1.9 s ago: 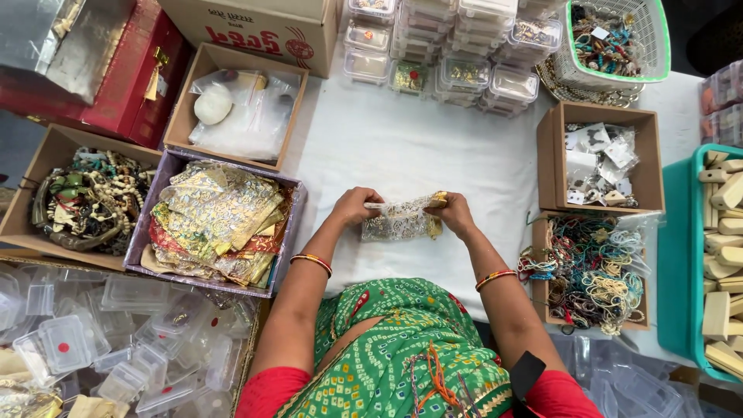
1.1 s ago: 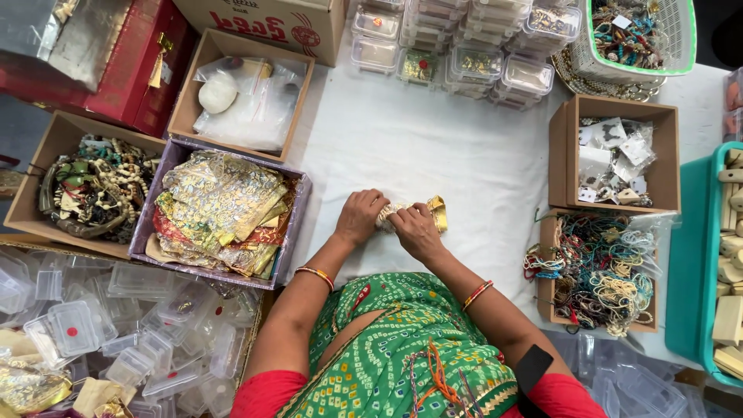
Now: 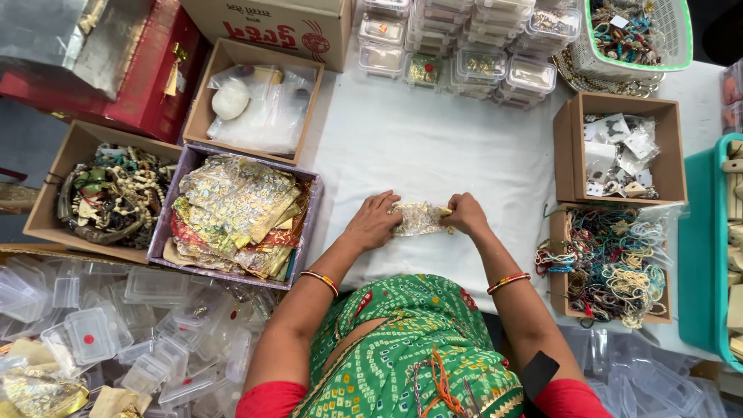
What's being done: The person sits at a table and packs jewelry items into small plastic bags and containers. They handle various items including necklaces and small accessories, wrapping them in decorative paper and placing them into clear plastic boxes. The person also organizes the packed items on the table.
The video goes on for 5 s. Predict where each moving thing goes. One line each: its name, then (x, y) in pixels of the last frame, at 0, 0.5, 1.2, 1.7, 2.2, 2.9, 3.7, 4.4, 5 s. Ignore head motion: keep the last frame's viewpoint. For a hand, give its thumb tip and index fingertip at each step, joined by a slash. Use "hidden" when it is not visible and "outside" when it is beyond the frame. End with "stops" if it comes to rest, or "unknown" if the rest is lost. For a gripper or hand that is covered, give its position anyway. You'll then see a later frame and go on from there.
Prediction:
gold patterned foil pouch: (421, 218) (424, 200) (426, 201) (424, 203) (424, 203) (418, 199) (419, 207) (418, 213) (435, 210)
left hand: (391, 230)/(396, 222) (399, 231)/(403, 213) (417, 224)/(420, 215) (416, 225)/(419, 215) (413, 231)/(419, 209) (411, 227)/(421, 214) (402, 225)/(415, 212) (402, 224)/(406, 220) (436, 201)/(432, 194)
right hand: (441, 225)/(452, 213) (442, 190)/(447, 177) (434, 193)/(430, 183) (427, 202)/(426, 187) (432, 191)/(436, 187) (431, 200)/(431, 195) (426, 235)/(420, 214) (417, 237)/(419, 225) (451, 202)/(446, 196)

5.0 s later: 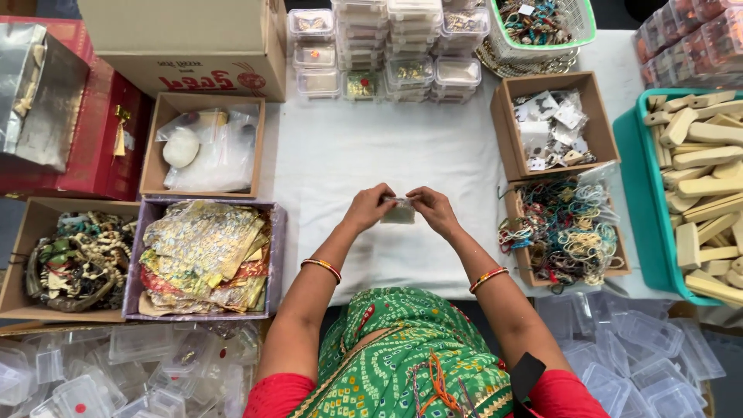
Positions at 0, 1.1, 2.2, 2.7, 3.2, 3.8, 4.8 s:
gold patterned foil pouch: (398, 211) (431, 178) (420, 183) (425, 190) (417, 197) (434, 181) (443, 182)
left hand: (396, 202)/(392, 197) (432, 278)/(445, 257) (413, 167)/(414, 169) (417, 173)/(416, 174) (422, 186)/(408, 163) (162, 335)/(126, 365) (274, 253)/(277, 249)
right hand: (412, 201)/(407, 196) (442, 170)/(441, 168) (424, 170)/(422, 168) (420, 177)/(420, 178) (420, 183)/(418, 185) (441, 170)/(440, 171) (450, 173)/(449, 173)

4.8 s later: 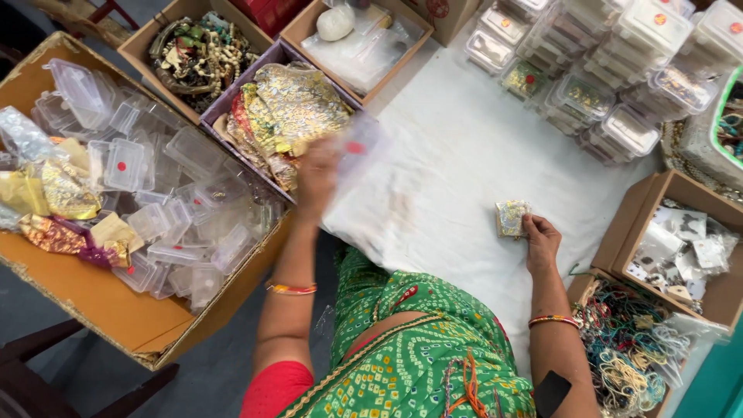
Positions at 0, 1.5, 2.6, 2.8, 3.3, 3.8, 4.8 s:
gold patterned foil pouch: (512, 218) (488, 221) (472, 201) (469, 203) (472, 203) (473, 203) hidden
clear plastic box with red dot: (355, 153) (478, 192) (477, 195) (476, 196) (476, 196) (475, 200) (483, 195)
left hand: (335, 160)/(340, 158) (453, 211)/(449, 185) (451, 219)/(465, 169) (450, 218)/(471, 183) (450, 219)/(468, 194) (451, 219)/(467, 188) (457, 214)/(464, 194)
right hand: (526, 215)/(524, 214) (505, 210)/(501, 213) (481, 192)/(479, 190) (479, 191)/(477, 190) (485, 192)/(486, 189) (477, 208)/(488, 193) (478, 219)/(482, 201)

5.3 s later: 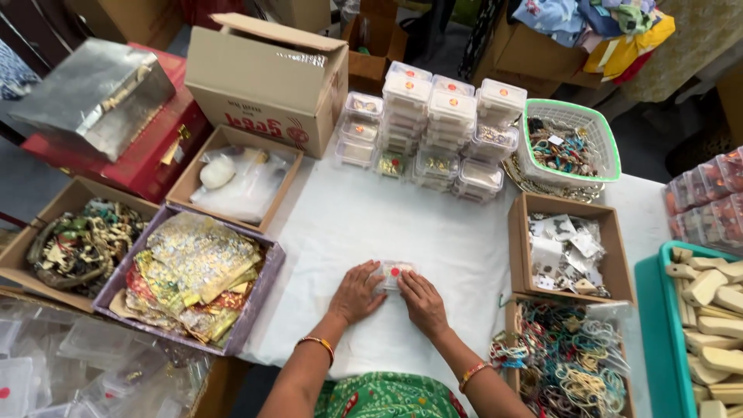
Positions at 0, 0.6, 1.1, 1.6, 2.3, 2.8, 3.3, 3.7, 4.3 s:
clear plastic box with red dot: (395, 275) (382, 164) (389, 157) (399, 164) stops
left hand: (384, 295)/(382, 274) (385, 293)/(380, 265) (381, 294)/(377, 276) (369, 347)/(370, 323) (366, 276)/(360, 262) (380, 296)/(376, 283) (387, 282)/(385, 268) (355, 294)/(361, 282) (375, 311)/(369, 283)
right hand: (402, 291)/(398, 278) (387, 180)/(386, 175) (402, 174)/(397, 170) (377, 334)/(366, 314) (578, 341)/(586, 329) (552, 322)/(548, 317) (606, 330)/(610, 329) (543, 335)/(540, 327) (630, 319)/(628, 311)

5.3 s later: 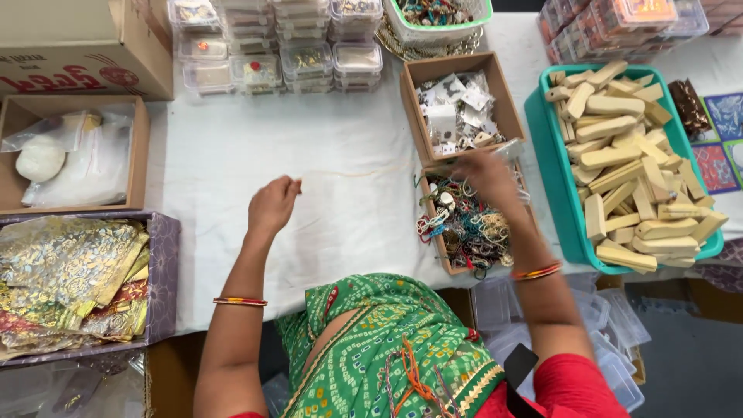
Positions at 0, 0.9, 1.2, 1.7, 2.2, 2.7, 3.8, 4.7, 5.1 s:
thin green beaded necklace: (377, 173) (486, 164) (385, 179) (307, 207) (293, 211) (298, 212) (299, 211) (306, 210) (309, 214)
left hand: (299, 181)/(297, 194) (483, 156)/(488, 152) (364, 152)/(371, 158) (267, 196)/(264, 190) (270, 194)/(274, 184) (279, 188)/(279, 188) (280, 183)/(279, 184) (302, 182)/(300, 180) (303, 181)/(300, 178)
right hand: (458, 169)/(456, 164) (500, 155)/(502, 145) (409, 153)/(406, 139) (346, 180)/(342, 167) (284, 191)/(283, 186) (286, 189)/(287, 190) (288, 180)/(289, 184) (312, 174)/(312, 180) (312, 172)/(313, 177)

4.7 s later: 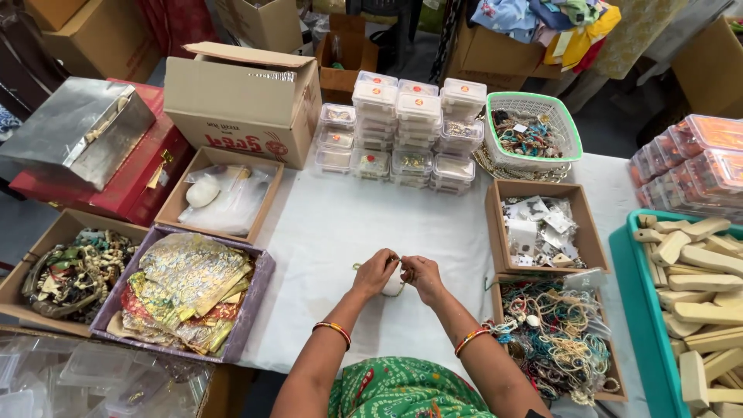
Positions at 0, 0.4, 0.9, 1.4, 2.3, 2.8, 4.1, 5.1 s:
thin green beaded necklace: (392, 286) (395, 290) (398, 283) (405, 284) (402, 281) (395, 252) (398, 244) (398, 244)
left hand: (396, 260)/(394, 259) (399, 260)/(397, 257) (398, 257)/(397, 264) (403, 265)/(402, 262) (391, 254)/(387, 260) (322, 238)/(320, 231) (339, 267)/(325, 241) (335, 263)/(319, 239)
right hand: (405, 255)/(404, 261) (407, 254)/(406, 259) (404, 262)/(405, 260) (407, 263)/(408, 263) (422, 254)/(425, 252) (467, 239)/(466, 238) (350, 274)/(355, 242) (335, 274)/(339, 243)

